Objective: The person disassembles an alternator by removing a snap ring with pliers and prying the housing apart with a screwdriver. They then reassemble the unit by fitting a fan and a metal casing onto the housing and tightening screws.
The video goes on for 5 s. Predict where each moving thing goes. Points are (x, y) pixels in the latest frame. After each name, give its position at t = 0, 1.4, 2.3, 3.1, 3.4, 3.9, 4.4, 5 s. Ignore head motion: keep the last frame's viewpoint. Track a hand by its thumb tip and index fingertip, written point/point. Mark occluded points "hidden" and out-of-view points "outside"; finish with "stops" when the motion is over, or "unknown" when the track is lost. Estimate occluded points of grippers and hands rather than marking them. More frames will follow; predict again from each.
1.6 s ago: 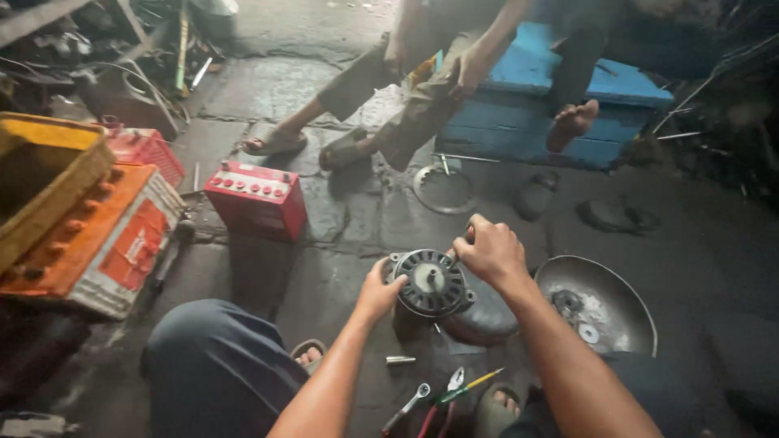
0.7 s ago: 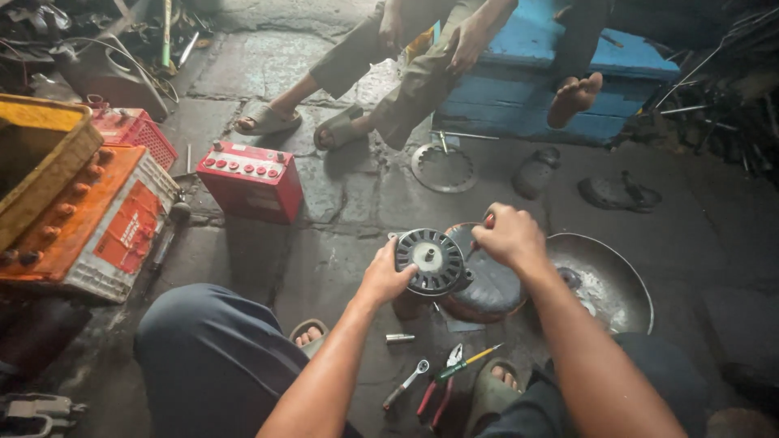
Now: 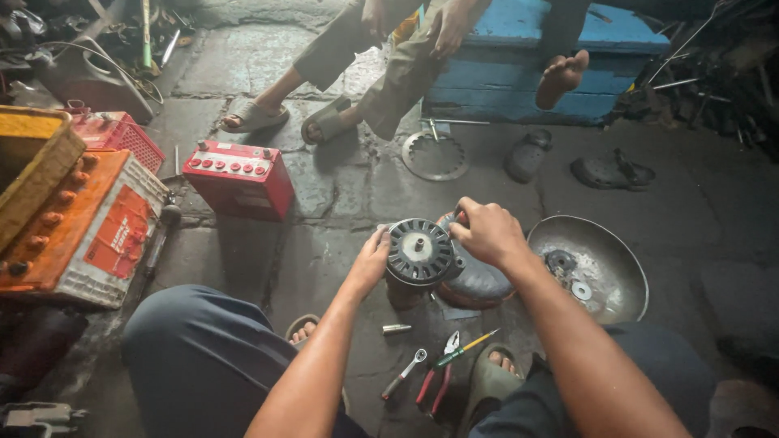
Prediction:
alternator with round fan: (420, 252) (424, 253) (424, 254) (428, 256) (425, 254) (426, 253) (419, 254) (409, 297)
red and black screwdriver: (458, 217) (450, 217) (467, 205) (433, 232) (456, 196) (462, 181) (509, 174) (541, 270)
left hand: (389, 234)/(388, 227) (381, 230)/(394, 228) (383, 230)/(398, 229) (384, 230)/(402, 228) (383, 232)/(395, 229) (384, 230)/(397, 228) (376, 228)/(392, 232) (348, 241)/(367, 255)
right hand: (450, 228)/(462, 219) (444, 222)/(454, 219) (461, 212)/(462, 211) (440, 212)/(435, 222) (462, 182)/(459, 193) (472, 180)/(467, 175) (513, 167)/(519, 180) (530, 267)/(547, 280)

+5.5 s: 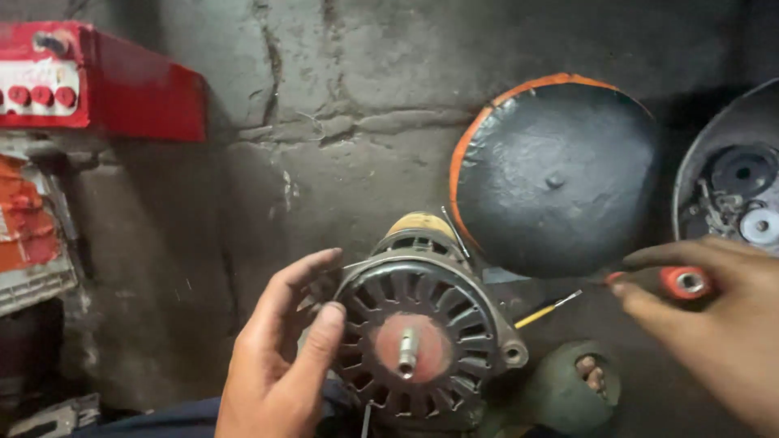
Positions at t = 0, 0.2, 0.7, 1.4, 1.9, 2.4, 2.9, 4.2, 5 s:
alternator with round fan: (416, 331) (418, 325) (416, 298) (420, 262) (423, 263) (421, 264) (431, 289) (431, 289) (429, 300)
red and black screwdriver: (657, 282) (692, 238) (559, 324) (486, 328) (499, 339) (578, 396) (617, 296) (592, 314) (650, 288)
left hand: (337, 313)/(335, 260) (352, 332)/(330, 266) (381, 409)/(321, 256) (373, 362)/(324, 235) (372, 358)/(327, 240) (373, 355)/(328, 234) (307, 284)/(280, 209) (317, 234)/(351, 227) (342, 234)/(369, 225)
right hand: (624, 287)/(629, 260) (651, 245)/(656, 263) (545, 332)/(536, 291) (471, 347)/(444, 300) (458, 351)/(440, 311) (635, 262)/(583, 288) (569, 300)/(610, 314) (565, 318)/(595, 312) (614, 288)/(639, 257)

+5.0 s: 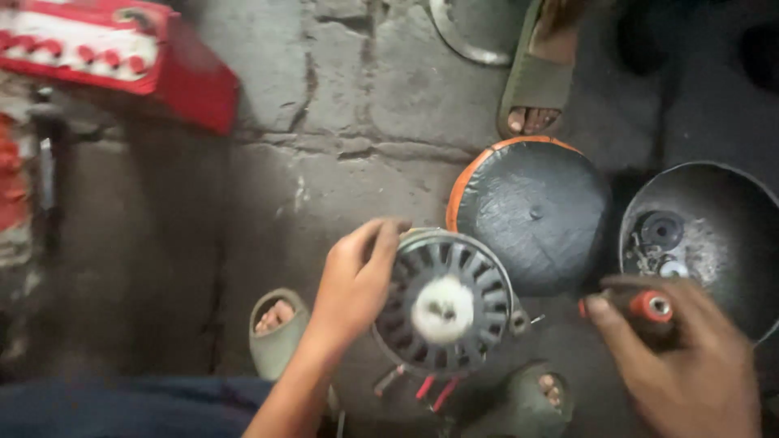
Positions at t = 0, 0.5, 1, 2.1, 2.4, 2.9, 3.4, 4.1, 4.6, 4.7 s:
alternator with round fan: (443, 301) (440, 300) (442, 294) (447, 301) (462, 311) outside (413, 436) (397, 432) outside outside
red and black screwdriver: (623, 308) (570, 392) (545, 377) hidden hidden hidden outside outside outside outside
left hand: (392, 226)/(406, 227) (416, 236)/(411, 228) (400, 229)/(402, 221) (452, 291)/(432, 298) (467, 351)/(435, 356) outside (408, 426)/(372, 410) (383, 429)/(364, 416) outside outside
right hand: (597, 305)/(617, 285) (532, 374)/(542, 335) (511, 371)/(528, 343) (519, 256)/(497, 282) (550, 265)/(514, 287) outside outside/(477, 434) outside outside outside

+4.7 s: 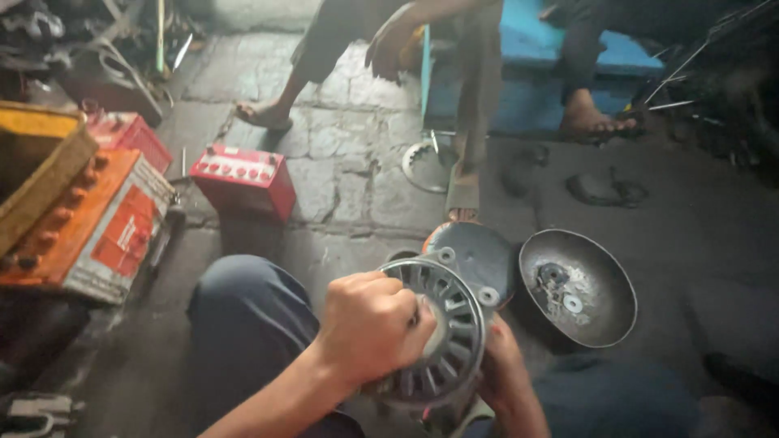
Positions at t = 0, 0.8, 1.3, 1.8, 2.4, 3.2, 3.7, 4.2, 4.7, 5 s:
alternator with round fan: (428, 333) (432, 350) (432, 351) (429, 359) (434, 355) (419, 357) (325, 346) (403, 276) (417, 265) (419, 270)
red and black screwdriver: (494, 331) (505, 386) (495, 389) (479, 402) (493, 391) (503, 357) (397, 282) (467, 278) (539, 281) (524, 279)
left hand: (429, 306)/(404, 319) (409, 284)/(402, 292) (415, 287)/(411, 299) (415, 302)/(394, 317) (424, 294)/(419, 315) (390, 296)/(372, 331) (277, 320)/(301, 313) (394, 241)/(371, 264) (416, 245)/(400, 254) (417, 255)/(406, 262)
right hand: (473, 320)/(461, 309) (483, 372)/(486, 326) (465, 374)/(480, 328) (427, 404)/(520, 332) (445, 385)/(489, 330) (476, 343)/(469, 307) (350, 296)/(353, 270) (446, 300)/(426, 258) (509, 276)/(507, 266) (497, 273)/(493, 266)

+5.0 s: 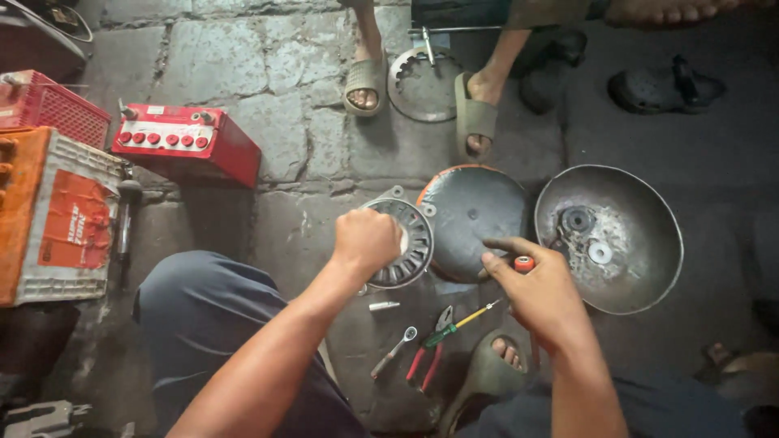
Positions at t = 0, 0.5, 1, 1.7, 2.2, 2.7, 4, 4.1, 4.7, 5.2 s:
alternator with round fan: (399, 243) (407, 241) (424, 247) (411, 233) (418, 234) (419, 237) (420, 225) (421, 222) (409, 229) (411, 233)
red and black screwdriver: (521, 264) (487, 245) (472, 225) (405, 222) (443, 202) (425, 204) (446, 214) (440, 219) (405, 215) (395, 220)
left hand: (395, 227)/(383, 234) (395, 253)/(380, 240) (394, 286)/(388, 209) (422, 282)/(386, 267) (417, 269)/(389, 274) (422, 288)/(386, 276) (428, 275)/(388, 263) (428, 280)/(388, 261) (431, 269)/(369, 241) (422, 268)/(367, 218)
right hand: (487, 260)/(483, 245) (480, 247)/(489, 216) (457, 229)/(465, 214) (399, 228)/(400, 205) (434, 208)/(438, 191) (423, 203)/(411, 192) (446, 224)/(443, 205) (439, 240)/(436, 214) (401, 226)/(394, 215) (413, 224)/(389, 228)

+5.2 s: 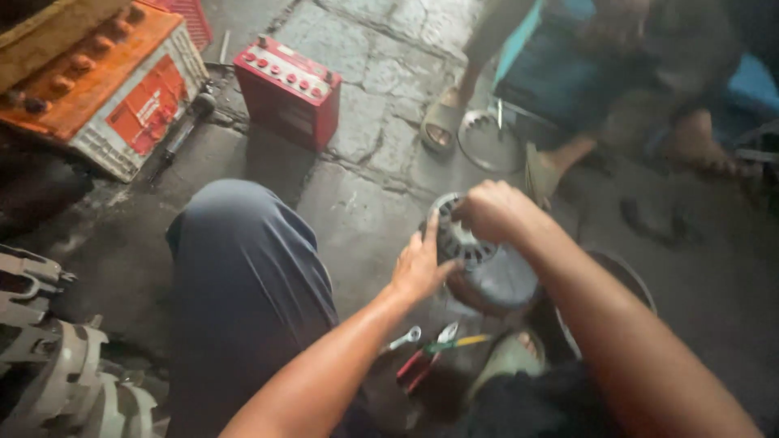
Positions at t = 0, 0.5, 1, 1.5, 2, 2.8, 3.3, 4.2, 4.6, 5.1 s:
red and black screwdriver: (460, 214) (462, 209) (495, 195) (508, 197) (511, 205) (519, 193) (492, 239) (507, 200) (491, 206) (491, 208)
right hand: (475, 223)/(451, 220) (476, 219)/(461, 213) (507, 225)/(511, 220) (518, 204)/(521, 194) (521, 212)/(521, 205) (519, 209)/(516, 194) (499, 243)/(489, 249) (512, 209)/(510, 199) (501, 204)/(508, 195) (501, 202)/(511, 198)

